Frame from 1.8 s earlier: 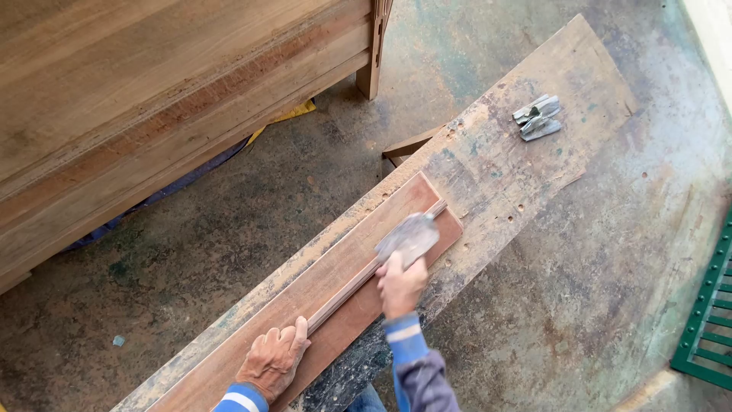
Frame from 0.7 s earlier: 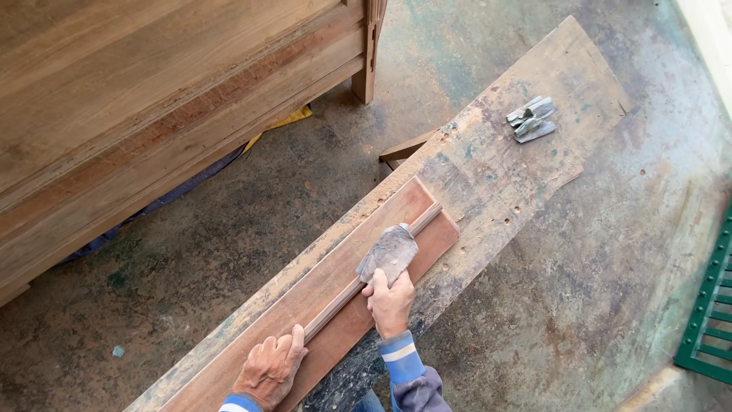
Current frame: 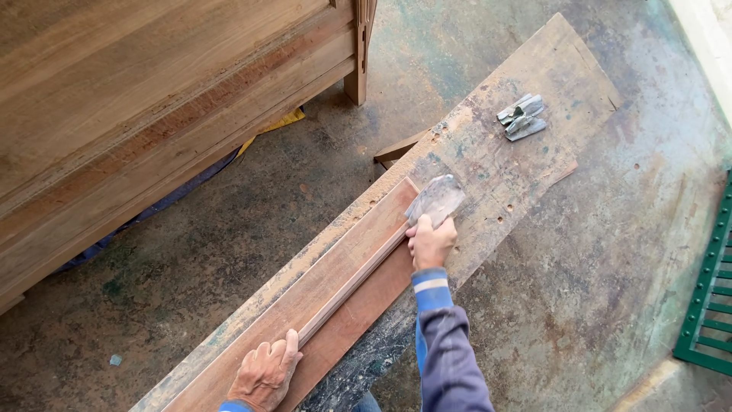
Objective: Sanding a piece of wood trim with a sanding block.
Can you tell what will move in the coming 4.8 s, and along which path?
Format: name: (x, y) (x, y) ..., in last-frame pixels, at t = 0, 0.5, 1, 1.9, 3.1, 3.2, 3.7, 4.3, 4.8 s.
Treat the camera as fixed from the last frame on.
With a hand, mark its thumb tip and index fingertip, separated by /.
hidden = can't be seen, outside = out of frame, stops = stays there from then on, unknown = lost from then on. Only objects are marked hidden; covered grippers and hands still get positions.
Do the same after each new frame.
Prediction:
gray folded sandpaper pad: (436, 200) (446, 200) (454, 298) (396, 245) (364, 285) (435, 238) (424, 246) (326, 330) (364, 287)
long grooved wood trim strip: (326, 310) (325, 314) (312, 332) (314, 327) (306, 341) (306, 340) (299, 351) (284, 366) (296, 351)
left hand: (299, 360)/(293, 330) (300, 359)/(296, 327) (293, 370)/(288, 338) (288, 371)/(283, 335) (288, 371)/(282, 340) stops
right hand: (421, 224)/(421, 222) (438, 217)/(439, 221) (451, 313)/(455, 294) (390, 246)/(390, 246) (360, 298)/(354, 291) (407, 253)/(404, 245) (400, 261)/(401, 249) (306, 358)/(299, 345) (338, 304)/(334, 294)

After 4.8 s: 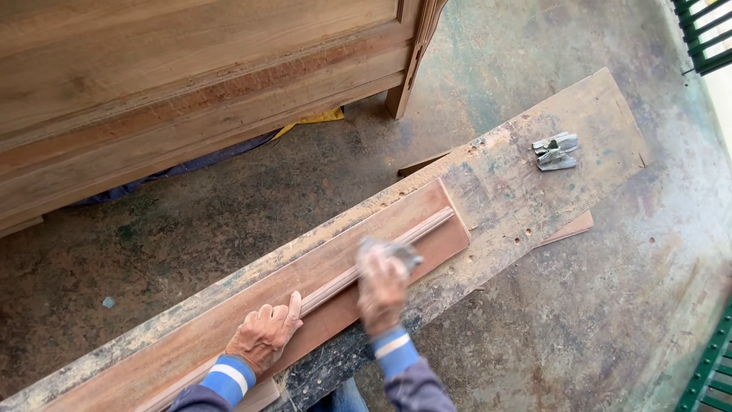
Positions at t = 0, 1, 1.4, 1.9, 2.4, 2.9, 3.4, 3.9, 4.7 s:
gray folded sandpaper pad: (389, 254) (434, 233) (414, 241) (418, 236) (446, 221) (445, 222) (414, 247) (452, 227) (447, 230)
long grooved wood trim strip: (308, 304) (307, 298) (306, 297) (307, 298) (305, 297) (308, 295) (315, 290) stops
left hand: (297, 323)/(295, 292) (291, 319)/(285, 294) (275, 318)/(292, 290) (273, 319)/(293, 291) (270, 318)/(293, 288) (274, 318)/(295, 288) (287, 318)/(296, 287) stops
right hand: (361, 265)/(360, 254) (405, 238)/(411, 225) (390, 244)/(387, 239) (400, 239)/(399, 230) (427, 226)/(429, 217) (426, 225)/(433, 214) (391, 248)/(395, 237) (433, 224)/(436, 226) (431, 234)/(432, 237)

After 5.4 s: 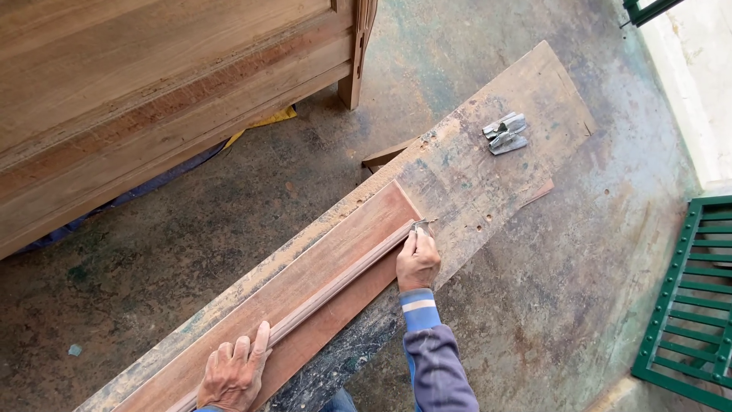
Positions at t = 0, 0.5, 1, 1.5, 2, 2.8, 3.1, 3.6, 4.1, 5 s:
gray folded sandpaper pad: (420, 229) (406, 246) (380, 266) (388, 247) (414, 235) (362, 304) (368, 275) (353, 281) (376, 269) (334, 311)
long grooved wood trim strip: (293, 319) (290, 322) (290, 320) (285, 328) (287, 327) (274, 338) (258, 349) (243, 360) stops
left hand: (260, 354)/(266, 322) (265, 355)/(264, 323) (261, 354)/(264, 324) (260, 358)/(265, 324) (262, 359)/(263, 328) (263, 359)/(261, 329) (260, 360)/(258, 331) (260, 362)/(252, 332) (262, 362)/(253, 337) (266, 361)/(258, 335)
right hand: (414, 232)/(415, 230) (390, 246)/(392, 244) (360, 263)/(367, 256) (378, 248)/(377, 244) (402, 242)/(404, 242) (341, 300)/(349, 287) (344, 279)/(349, 282) (334, 279)/(337, 274) (360, 275)/(362, 273) (321, 328)/(309, 312)

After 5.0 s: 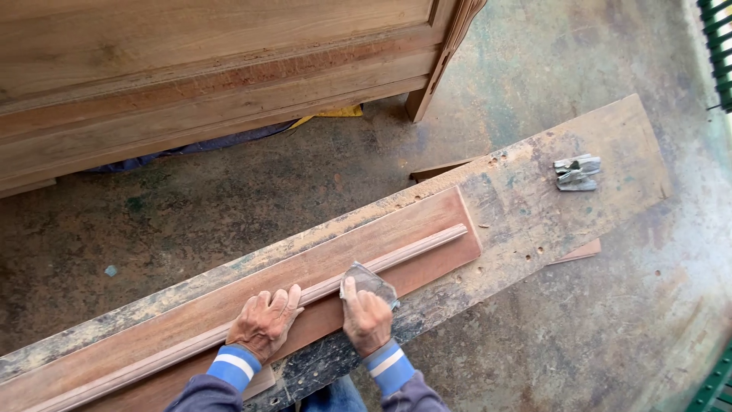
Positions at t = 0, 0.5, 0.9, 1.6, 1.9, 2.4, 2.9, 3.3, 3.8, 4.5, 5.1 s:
gray folded sandpaper pad: (371, 284) (410, 255) (399, 258) (366, 275) (393, 265) (375, 268) (377, 263) (441, 236) (399, 256) (405, 253) (308, 291)
long grooved wood trim strip: (280, 306) (273, 313) (257, 323) (260, 320) (259, 318) (274, 307) (300, 294) (296, 295) (294, 296) (207, 344) (175, 354)
left hand: (296, 313)/(296, 286) (294, 314)/(296, 288) (297, 316)/(296, 289) (289, 314)/(296, 286) (291, 313)/(295, 286) (289, 310)/(295, 282) (286, 309)/(292, 282) (290, 310)/(291, 282) (293, 309)/(289, 283) (284, 317)/(274, 284) (168, 366)/(177, 338)
right hand: (354, 297)/(348, 278) (392, 275)/(387, 260) (386, 282)/(378, 266) (351, 293)/(338, 282) (375, 279)/(365, 268) (352, 284)/(345, 272) (352, 273)/(348, 261) (416, 232)/(411, 225) (369, 264)/(369, 252) (383, 261)/(391, 244) (289, 297)/(285, 285)

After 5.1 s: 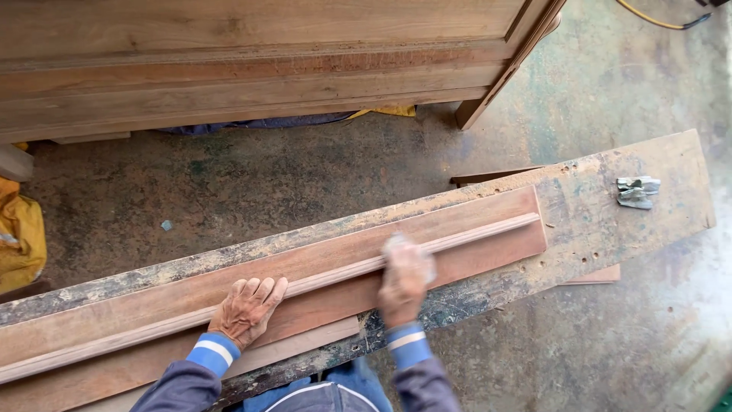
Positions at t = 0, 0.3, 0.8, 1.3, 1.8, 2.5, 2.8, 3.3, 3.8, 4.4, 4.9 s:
gray folded sandpaper pad: (409, 255) (424, 252) (423, 254) (426, 252) (430, 250) (304, 279) (375, 258) (372, 264) (442, 245) (471, 233) (500, 225)
long grooved wood trim strip: (280, 292) (268, 296) (278, 292) (273, 293) (269, 293) (241, 305) (241, 308) (245, 306) (268, 299) (295, 288) (304, 287)
left hand: (273, 302)/(285, 279) (260, 300)/(282, 276) (259, 302)/(281, 275) (261, 301)/(280, 273) (260, 300)/(277, 273) (266, 306)/(272, 278) (264, 309)/(269, 280) (268, 309)/(272, 281) (261, 309)/(267, 281) stops
right hand: (391, 258)/(388, 247) (410, 250)/(407, 240) (415, 259)/(416, 245) (419, 261)/(421, 248) (422, 253)/(424, 241) (299, 301)/(280, 285) (369, 278)/(353, 266) (370, 281)/(352, 268) (428, 262)/(421, 249) (461, 239)/(463, 227) (492, 236)/(492, 224)

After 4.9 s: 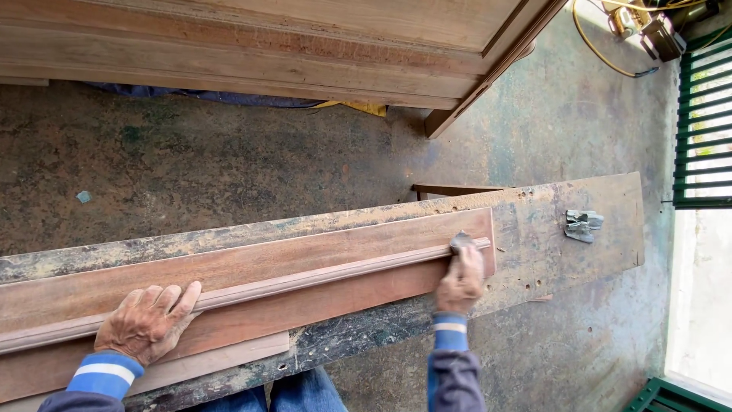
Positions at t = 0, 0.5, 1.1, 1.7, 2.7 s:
gray folded sandpaper pad: (463, 247) (472, 243) (440, 246) (320, 270) (411, 252)
long grooved wood trim strip: (246, 292) (244, 293) (238, 293) (180, 308) (219, 299)
right hand: (454, 258)/(456, 245) (459, 250)/(456, 237) (429, 247)/(421, 236) (320, 293)/(301, 279) (402, 264)/(397, 250)

